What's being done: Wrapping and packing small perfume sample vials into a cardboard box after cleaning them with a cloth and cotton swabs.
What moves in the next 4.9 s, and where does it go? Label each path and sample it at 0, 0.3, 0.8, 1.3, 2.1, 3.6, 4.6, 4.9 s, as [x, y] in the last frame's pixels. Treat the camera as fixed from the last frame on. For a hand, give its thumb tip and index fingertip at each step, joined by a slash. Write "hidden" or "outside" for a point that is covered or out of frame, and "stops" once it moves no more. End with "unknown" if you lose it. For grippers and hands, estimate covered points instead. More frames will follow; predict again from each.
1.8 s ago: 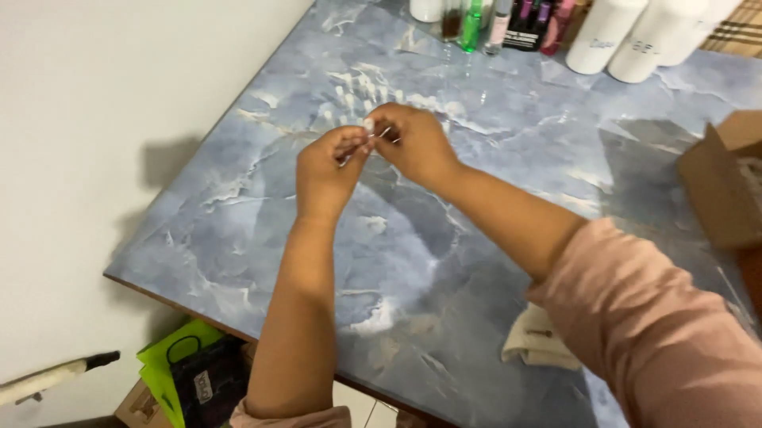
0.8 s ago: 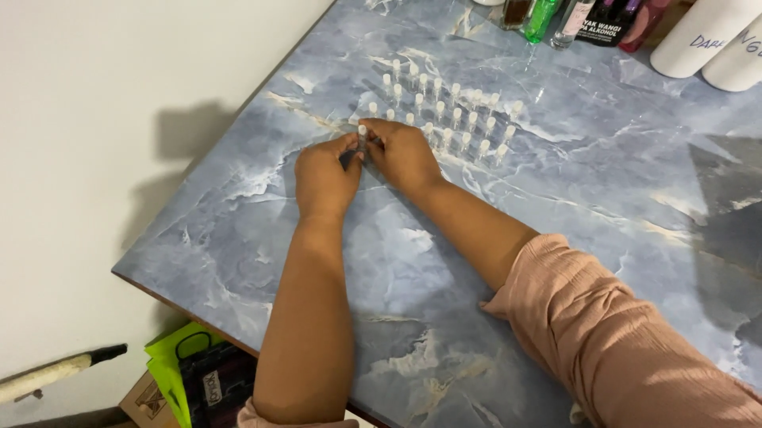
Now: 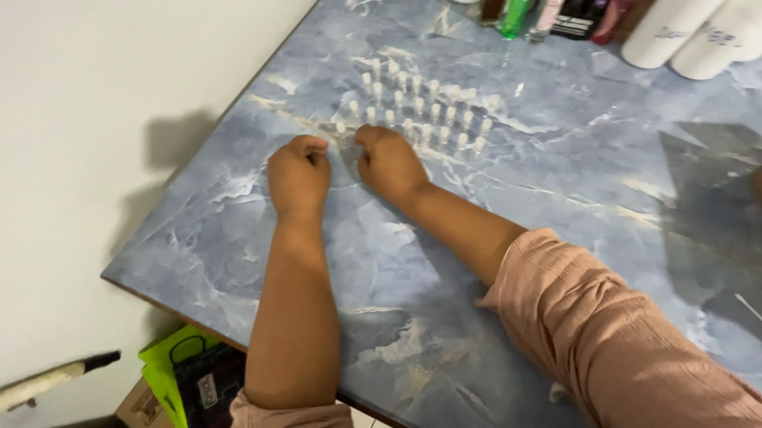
left hand: [313, 155]/[324, 150] [342, 149]/[353, 152] [645, 260]/[696, 237] [734, 294]/outside [726, 300]/[749, 263] outside outside outside
right hand: [366, 156]/[354, 141] [418, 201]/[408, 186] [640, 268]/[629, 250] [686, 286]/[677, 268] [681, 288]/[662, 272] outside outside outside

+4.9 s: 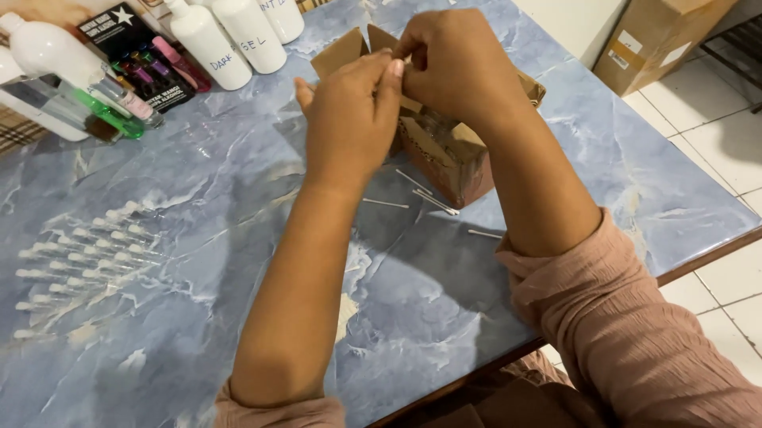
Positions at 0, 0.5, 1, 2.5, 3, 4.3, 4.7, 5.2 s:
small clear uncapped vial: hidden [308, 162] [303, 224] [277, 212] hidden hidden hidden [271, 216]
cream cleaning cloth: [345, 315] [345, 315] [345, 315] [345, 315] [306, 218] [281, 190] [311, 205] [326, 205]
left hand: [395, 64]/[405, 67] [312, 172]/[300, 159] [311, 231]/[302, 219] [280, 216]/[277, 201] [272, 212]/[272, 199] [251, 213]/[247, 201] [276, 219]/[271, 202] [276, 221]/[272, 203]
right hand: [416, 70]/[401, 63] [324, 163]/[309, 159] [315, 215]/[310, 211] [309, 346]/[281, 319] [299, 234]/[290, 223] [311, 299]/[313, 290] [308, 229]/[292, 199] [309, 180]/[313, 183]

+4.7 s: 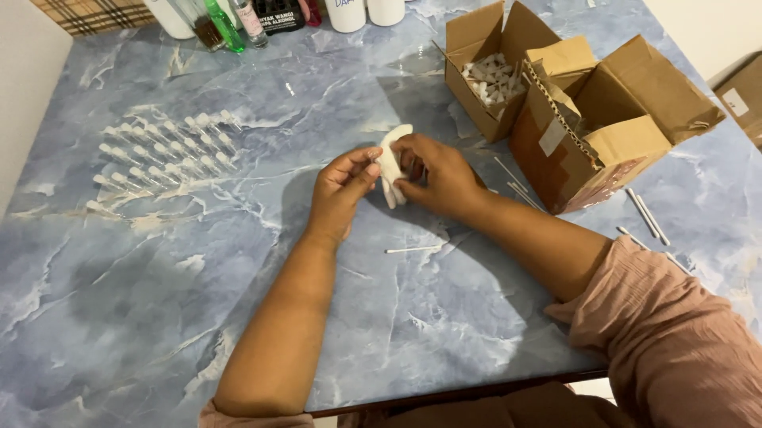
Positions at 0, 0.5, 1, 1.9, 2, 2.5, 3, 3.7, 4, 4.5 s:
cream cleaning cloth: [392, 164] [408, 169] [398, 175] [390, 190] [391, 187] [393, 184] [392, 184] [393, 184] [399, 183] [401, 175]
right hand: [398, 184]/[395, 149] [423, 133]/[424, 138] [393, 166]/[397, 166] [391, 170]/[392, 162] [395, 164]/[397, 157] [395, 169]/[397, 160] [396, 165]/[399, 157] [387, 168]/[389, 150] [392, 172]/[391, 151] [392, 172]/[394, 154]

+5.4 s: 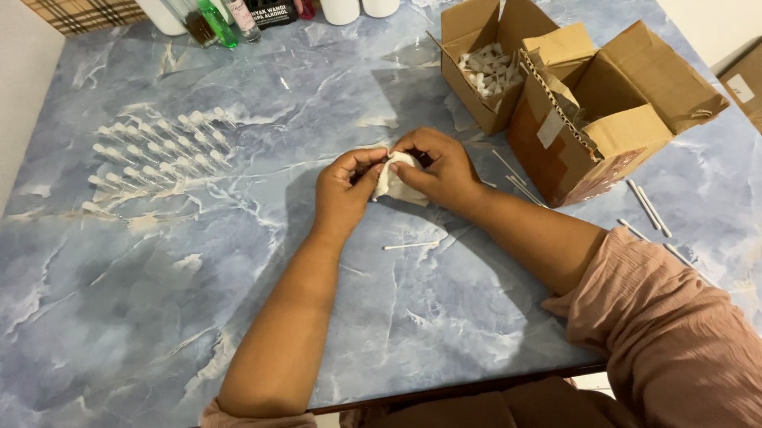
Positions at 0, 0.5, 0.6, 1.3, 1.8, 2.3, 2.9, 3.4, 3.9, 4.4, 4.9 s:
left hand: [384, 163]/[384, 148] [383, 166]/[383, 150] [385, 164]/[385, 149] [374, 155]/[374, 144] [374, 155]/[371, 144] [382, 163]/[376, 145] [380, 162]/[373, 148] [384, 169]/[381, 157] [383, 164]/[375, 153] [384, 164]/[380, 155] [372, 155]/[368, 149]

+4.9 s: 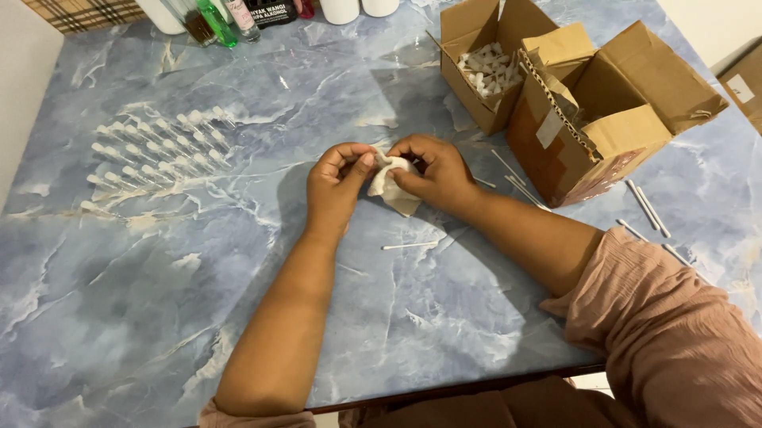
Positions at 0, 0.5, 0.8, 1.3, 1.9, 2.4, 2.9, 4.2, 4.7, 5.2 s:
white cotton swab: [410, 245] [410, 245] [410, 245] [410, 245] [410, 245] [410, 245] [410, 245] [398, 246] [398, 153] [393, 154]
left hand: [371, 154]/[367, 147] [383, 164]/[379, 157] [373, 158]/[369, 153] [374, 157]/[367, 149] [381, 163]/[373, 149] [379, 160]/[371, 143] [371, 154]/[369, 142] [373, 155]/[364, 134] [380, 160]/[376, 144] [384, 166]/[381, 149]
right hand: [389, 170]/[391, 157] [388, 169]/[393, 155] [392, 159]/[394, 153] [391, 162]/[397, 152] [386, 162]/[389, 149] [386, 161]/[388, 148] [391, 162]/[391, 148] [417, 240]/[423, 238] [425, 152]/[421, 150] [421, 147]/[417, 150]

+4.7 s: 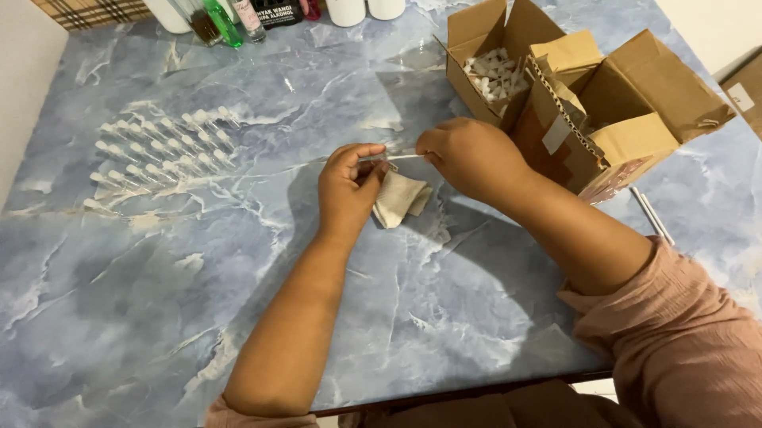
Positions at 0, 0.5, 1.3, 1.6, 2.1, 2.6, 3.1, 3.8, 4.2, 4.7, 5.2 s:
left hand: [386, 164]/[383, 147] [390, 170]/[387, 152] [392, 172]/[392, 157] stops
right hand: [431, 157]/[428, 154] [428, 151]/[423, 154] [416, 158]/[415, 164] [413, 167]/[410, 166] [420, 154]/[417, 161] [414, 163]/[415, 161] [423, 164]/[425, 161] [417, 165]/[419, 163] [414, 168]/[415, 168] [419, 162]/[423, 161] [416, 164]/[419, 162]

